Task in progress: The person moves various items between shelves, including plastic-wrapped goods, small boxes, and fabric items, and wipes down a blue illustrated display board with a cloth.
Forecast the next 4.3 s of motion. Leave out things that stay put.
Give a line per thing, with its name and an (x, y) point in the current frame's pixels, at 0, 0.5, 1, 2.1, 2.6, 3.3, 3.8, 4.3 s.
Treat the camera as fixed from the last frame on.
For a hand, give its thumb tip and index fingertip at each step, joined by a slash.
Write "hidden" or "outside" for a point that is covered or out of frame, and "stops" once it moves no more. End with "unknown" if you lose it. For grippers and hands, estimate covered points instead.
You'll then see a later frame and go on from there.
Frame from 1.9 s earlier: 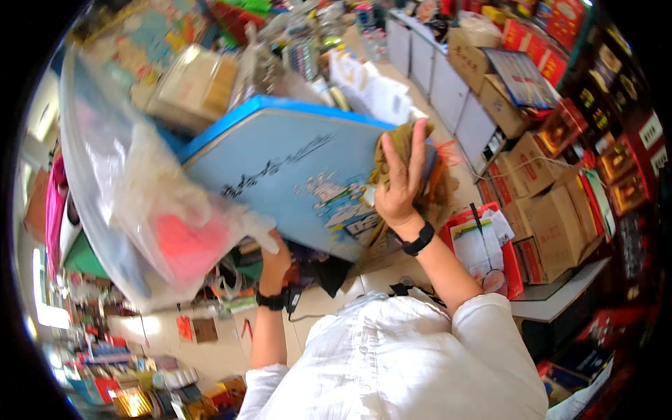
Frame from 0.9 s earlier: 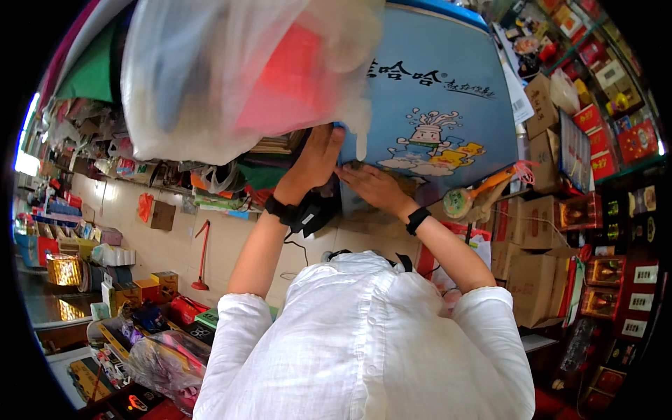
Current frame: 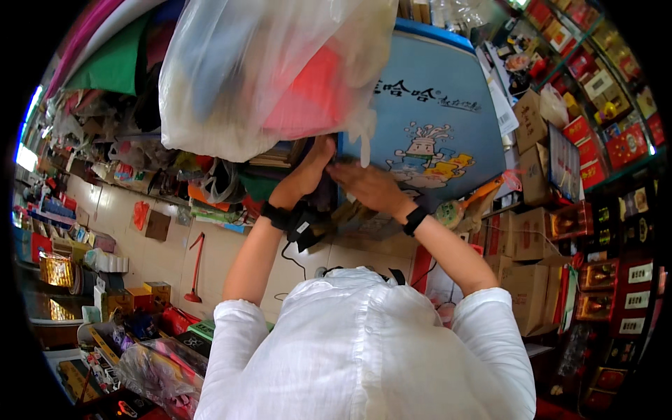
olive-brown cleaning cloth: (352, 189) (348, 208) (453, 156) (379, 200) (457, 149) (374, 189) (357, 211) (350, 217)
left hand: (330, 136)/(339, 118) (339, 140)/(337, 120) (323, 141)/(323, 129) (316, 155)/(319, 145) (309, 158)/(312, 146) (303, 125)/(304, 105) (345, 127)/(350, 90) (333, 112)/(342, 88)
right hand: (352, 185)/(337, 172) (350, 214)/(338, 206) (455, 144)/(454, 143) (378, 210)/(372, 204) (439, 147)/(454, 131) (346, 175)/(356, 159) (355, 207)/(378, 211) (351, 209)/(360, 212)

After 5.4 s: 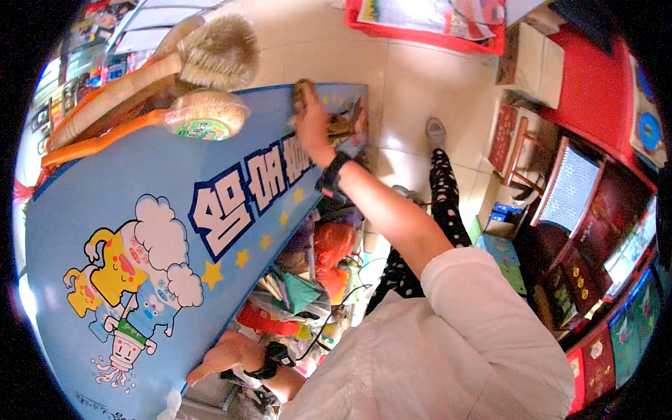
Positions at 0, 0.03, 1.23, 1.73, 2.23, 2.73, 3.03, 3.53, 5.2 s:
olive-brown cleaning cloth: (318, 110) (312, 111) (332, 98) (336, 100) (170, 225) (287, 130) (202, 199) (224, 124) (377, 87)
left hand: (182, 376)/(174, 343) (184, 378)/(178, 346) (183, 383)/(172, 348) (183, 386)/(172, 349) (189, 367)/(174, 315) (188, 359)/(179, 319) (189, 356)/(182, 314) (188, 364)/(175, 320) unknown
right hand: (305, 104)/(307, 77) (296, 112)/(295, 82) (328, 99)/(326, 79) (327, 99)/(329, 92) (180, 252)/(137, 212) (261, 137)/(265, 104) (186, 216)/(161, 180) (207, 147)/(173, 112) (356, 96)/(356, 85)

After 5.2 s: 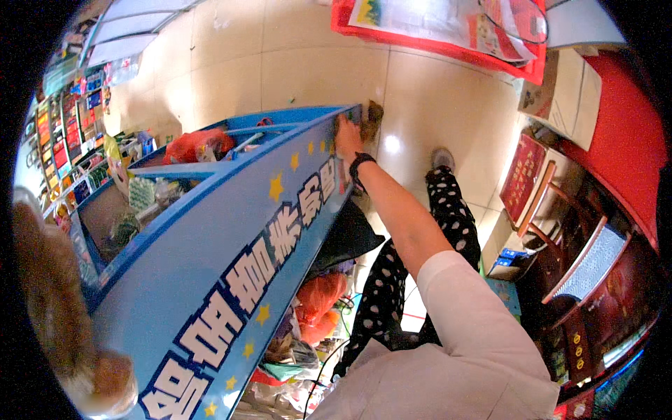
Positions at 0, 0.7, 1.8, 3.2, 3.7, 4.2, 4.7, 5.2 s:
olive-brown cleaning cloth: (362, 121) (363, 174) outside hidden hidden hidden hidden hidden
right hand: (335, 134)/(335, 118) (365, 163)/(361, 152) outside unknown

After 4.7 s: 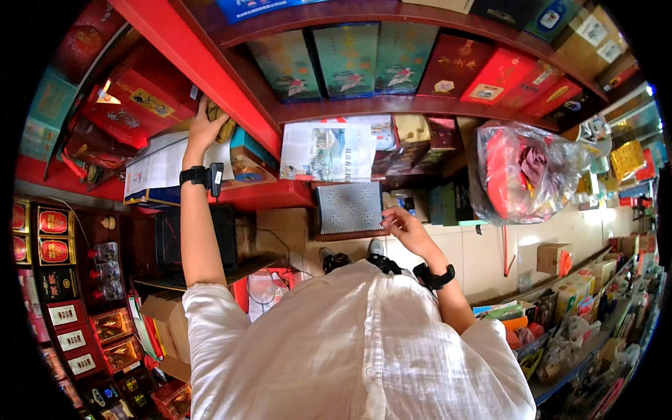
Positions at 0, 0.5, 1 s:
left hand: (227, 111)/(207, 95) (279, 191)/(272, 178) (343, 205)/(338, 191)
right hand: (388, 227)/(383, 215) (451, 212)/(452, 202) (550, 230)/(558, 212)

